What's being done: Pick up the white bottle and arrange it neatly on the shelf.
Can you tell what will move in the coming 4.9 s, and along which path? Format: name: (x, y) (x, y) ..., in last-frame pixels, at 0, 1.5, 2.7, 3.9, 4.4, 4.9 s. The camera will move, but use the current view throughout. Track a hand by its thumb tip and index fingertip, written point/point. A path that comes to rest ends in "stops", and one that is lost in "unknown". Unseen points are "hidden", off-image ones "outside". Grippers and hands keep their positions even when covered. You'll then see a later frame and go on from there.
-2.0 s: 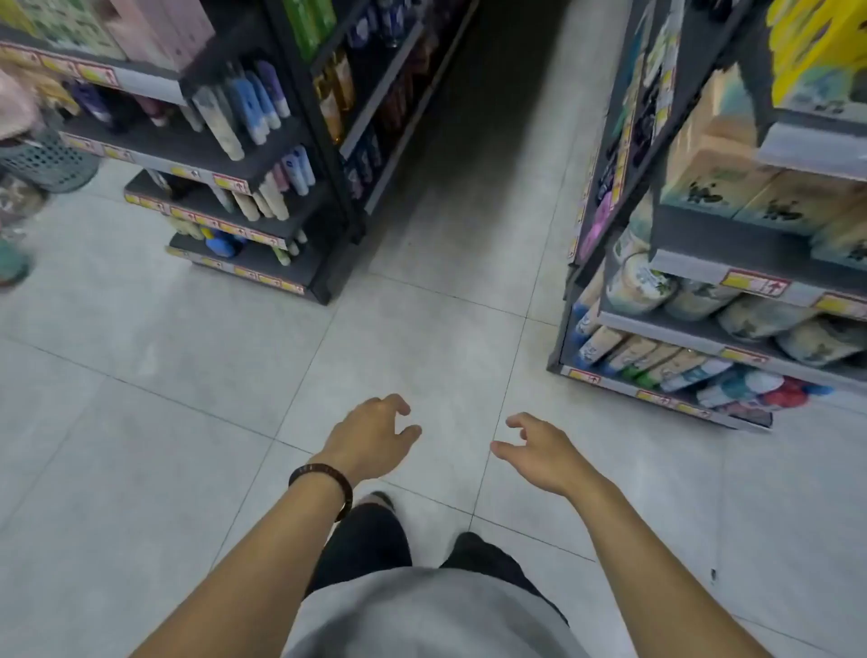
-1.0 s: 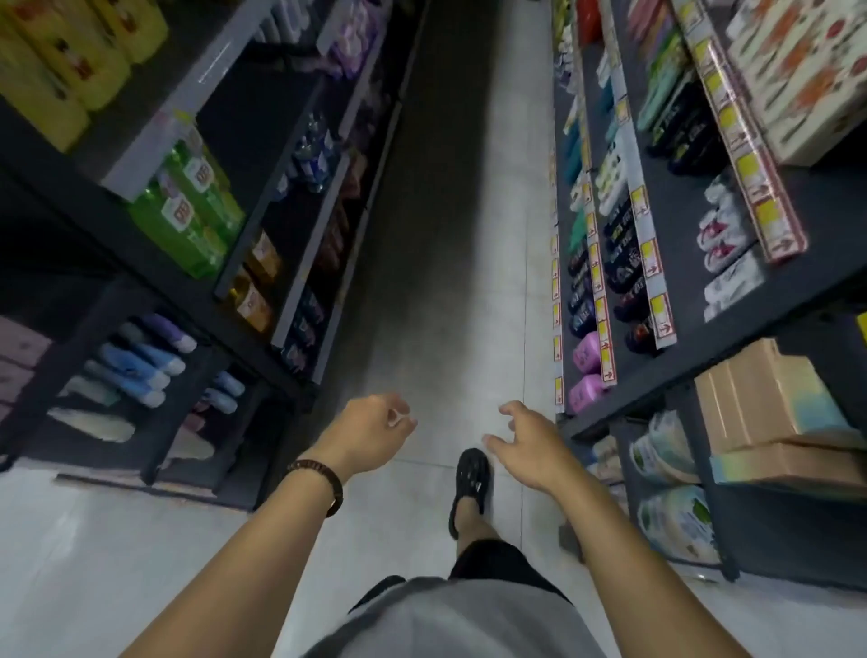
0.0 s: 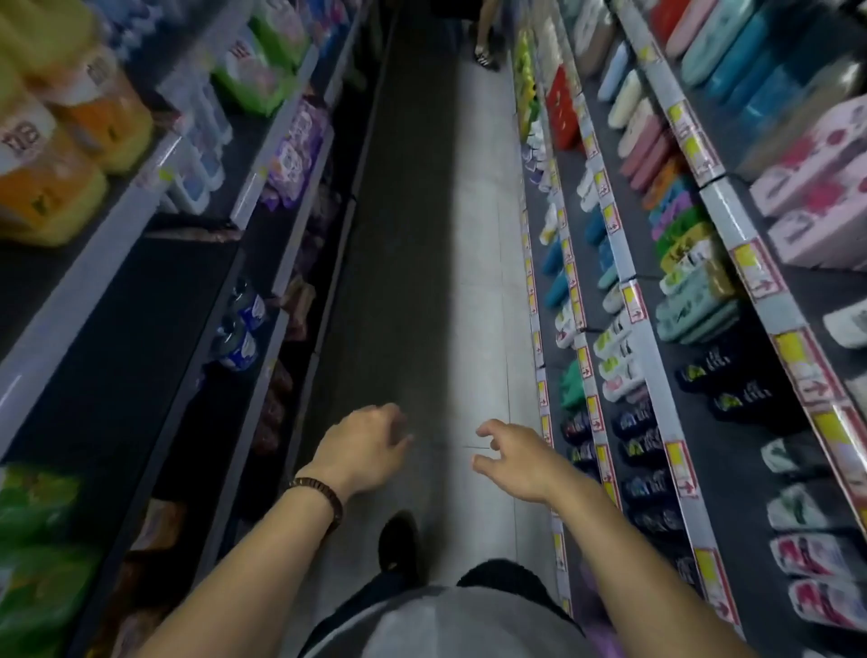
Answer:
left hand: (412, 437)/(401, 428) (395, 14)/(391, 18) outside outside outside outside
right hand: (470, 459)/(480, 433) (415, 23)/(412, 24) outside outside outside outside

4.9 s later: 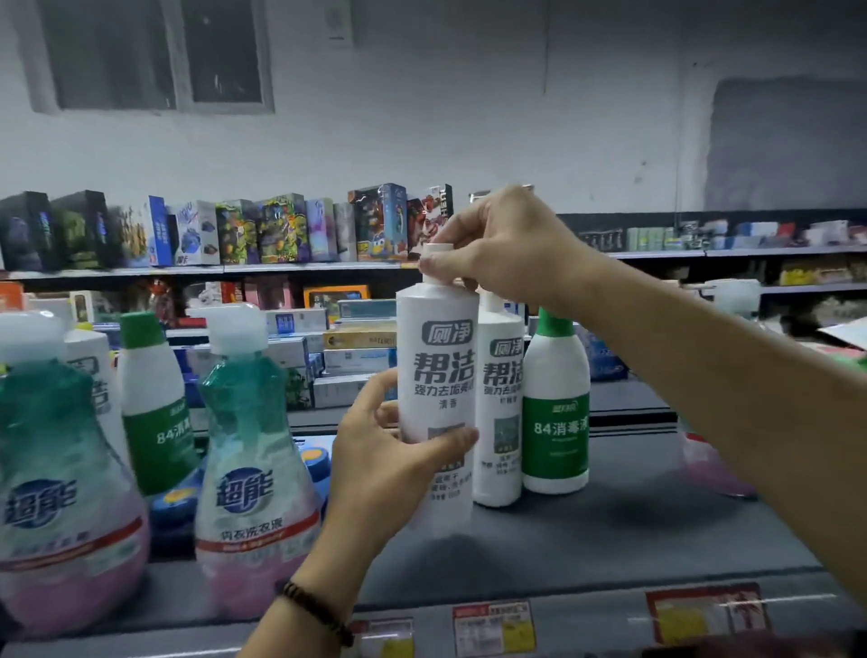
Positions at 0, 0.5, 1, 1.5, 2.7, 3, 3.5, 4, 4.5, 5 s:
green and pink pump bottle: (251, 468) (251, 468) (251, 468) (251, 468) (256, 452) (263, 452) (270, 450) (394, 415) (691, 378) (839, 396)
left hand: (467, 445)/(431, 389) (457, 449)/(420, 403) (465, 453)/(430, 412) (464, 452)/(431, 411) (261, 548)/(212, 466) (270, 547)/(233, 468) (272, 546)/(242, 484) (409, 506)/(350, 448) (756, 472)/(690, 416) outside/(827, 435)
right hand: (423, 261)/(436, 267) (406, 278)/(419, 287) (432, 283)/(442, 269) (497, 350)/(498, 314) (264, 498)/(284, 449) (249, 475)/(278, 440) (219, 440)/(261, 413) (344, 388)/(374, 371) (684, 383)/(703, 345) (861, 394)/outside

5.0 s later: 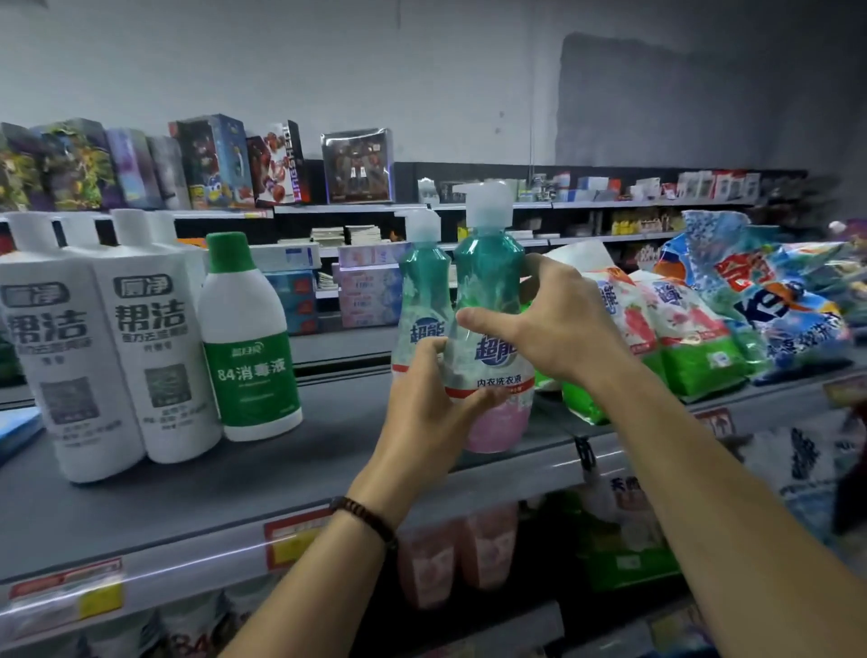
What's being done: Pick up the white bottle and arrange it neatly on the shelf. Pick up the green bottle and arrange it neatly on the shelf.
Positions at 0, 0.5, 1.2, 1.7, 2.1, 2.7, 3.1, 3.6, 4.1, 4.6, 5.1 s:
green and pink pump bottle: (490, 319) (498, 332) (506, 348) stops
green and pink pump bottle: outside outside outside outside outside outside outside (10, 349) (306, 321) (409, 349) (418, 355)
left hand: (499, 396)/(464, 354) (512, 397)/(477, 361) (470, 404)/(441, 360) (127, 479)/(109, 447) outside outside outside outside (306, 386)/(279, 344) (420, 413)/(387, 364) (433, 414)/(394, 361)
right hand: (455, 313)/(492, 279) (472, 324)/(510, 291) (486, 336)/(522, 297) (116, 409)/(125, 389) outside outside outside outside (268, 339)/(296, 288) (404, 327)/(409, 324) (423, 146)/(430, 142)

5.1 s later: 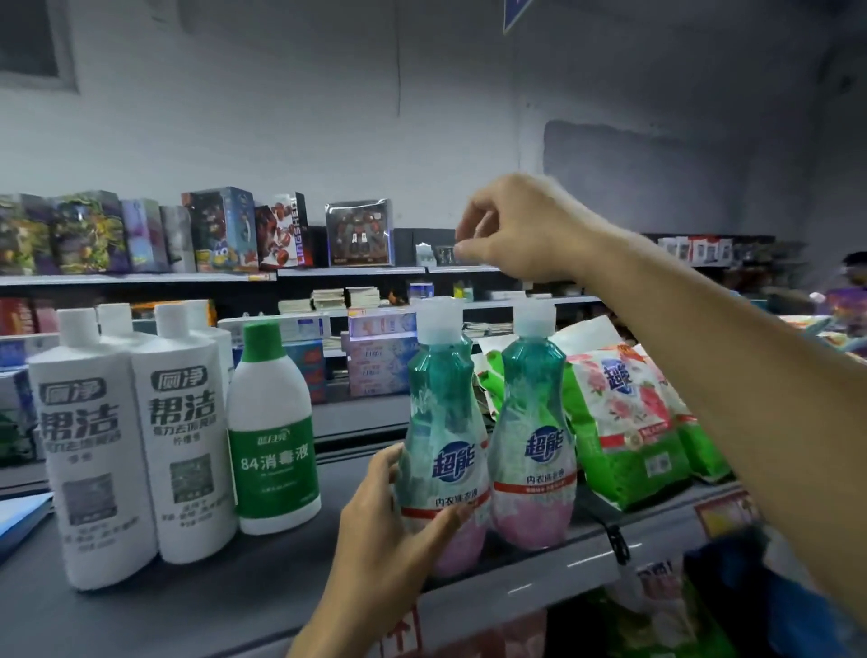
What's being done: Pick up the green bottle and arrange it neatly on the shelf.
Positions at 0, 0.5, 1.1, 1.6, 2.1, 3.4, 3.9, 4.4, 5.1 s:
left hand: (467, 505)/(424, 448) (468, 492)/(435, 443) (468, 495)/(437, 440) (471, 495)/(437, 447) (466, 488)/(427, 432) outside outside outside outside
right hand: (455, 248)/(460, 243) (445, 318)/(449, 310) (449, 323)/(433, 324) (455, 330)/(457, 326) (397, 242)/(406, 244) outside outside outside outside

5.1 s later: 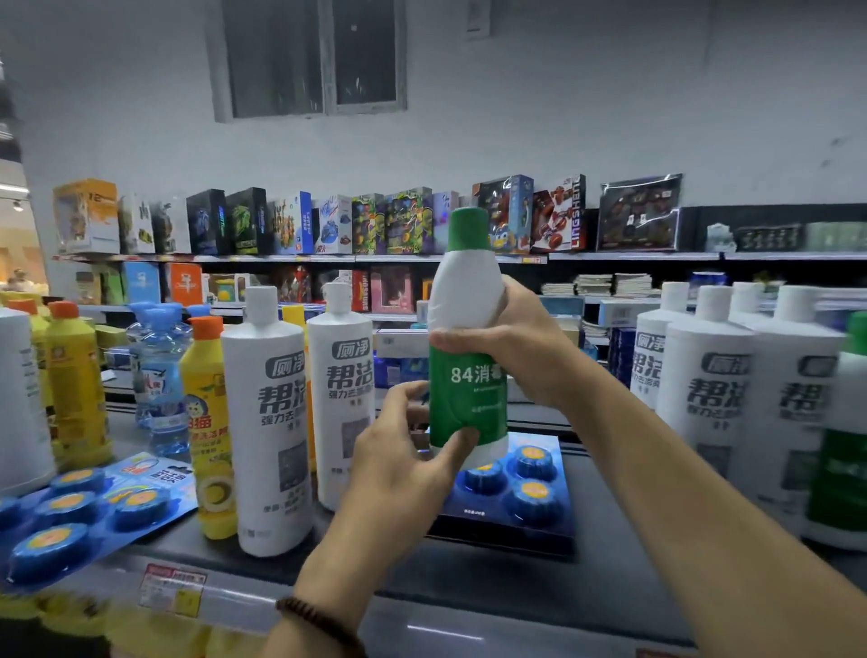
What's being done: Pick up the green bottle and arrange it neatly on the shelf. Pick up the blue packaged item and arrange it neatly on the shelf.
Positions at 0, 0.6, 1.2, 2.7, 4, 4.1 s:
white 84 disinfectant bottle with green cap: (467, 339) (769, 401) outside outside stops
white cleaner bottle: (343, 391) (343, 391) (343, 391) (343, 391) (363, 397) (362, 398)
left hand: (474, 430)/(444, 394) (780, 531)/(756, 484) outside (649, 563)/(631, 536) (303, 529)/(303, 496) (301, 522)/(302, 494)
right hand: (432, 350)/(453, 304) (713, 494)/(775, 424) outside (719, 540)/(718, 516) (318, 383)/(346, 316) (315, 381)/(346, 315)

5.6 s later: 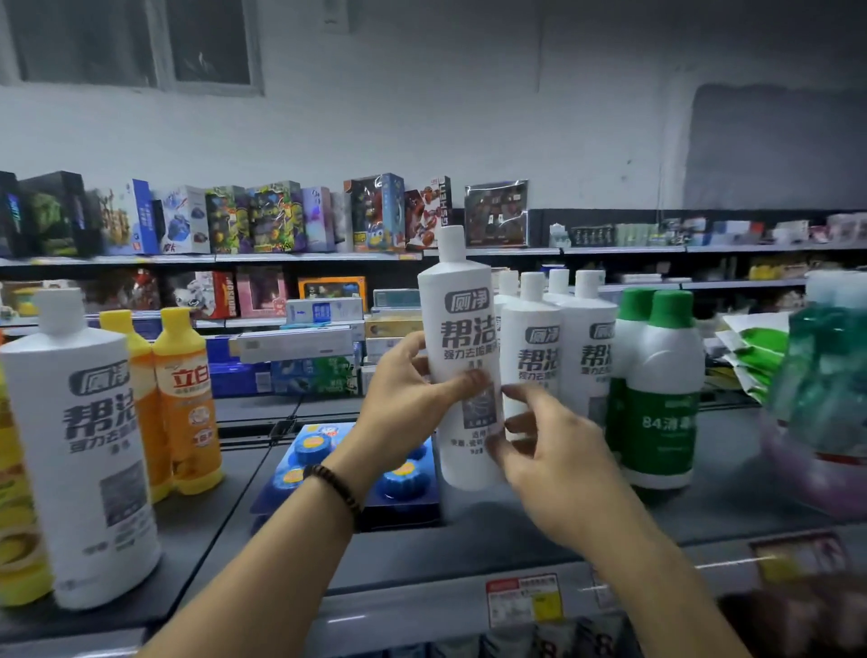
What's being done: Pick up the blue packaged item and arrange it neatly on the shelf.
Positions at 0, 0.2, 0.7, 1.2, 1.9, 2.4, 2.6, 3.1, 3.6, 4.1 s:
white cleaner bottle: (462, 361) (474, 374) (478, 386) (476, 383) (480, 382) (480, 382) (480, 382) (480, 382) (480, 382) hidden
white cleaner bottle: (81, 450) (81, 450) (81, 450) (81, 450) (81, 450) (81, 450) (99, 438) (109, 438) (232, 377) (455, 365)
left hand: (478, 384)/(460, 352) (488, 399)/(473, 368) (491, 403)/(479, 378) (491, 401)/(481, 373) (319, 443)/(343, 427) (103, 531)/(47, 476) (95, 548)/(30, 476) (103, 542)/(30, 471) (261, 473)/(229, 419) (477, 451)/(454, 403)
right hand: (491, 429)/(495, 381) (496, 485)/(497, 420) (491, 509)/(497, 438) (481, 511)/(482, 449) (381, 494)/(372, 473) (105, 435)/(151, 382) (35, 427)/(108, 367) (15, 436)/(98, 360) (124, 359)/(219, 296) (441, 381)/(459, 311)

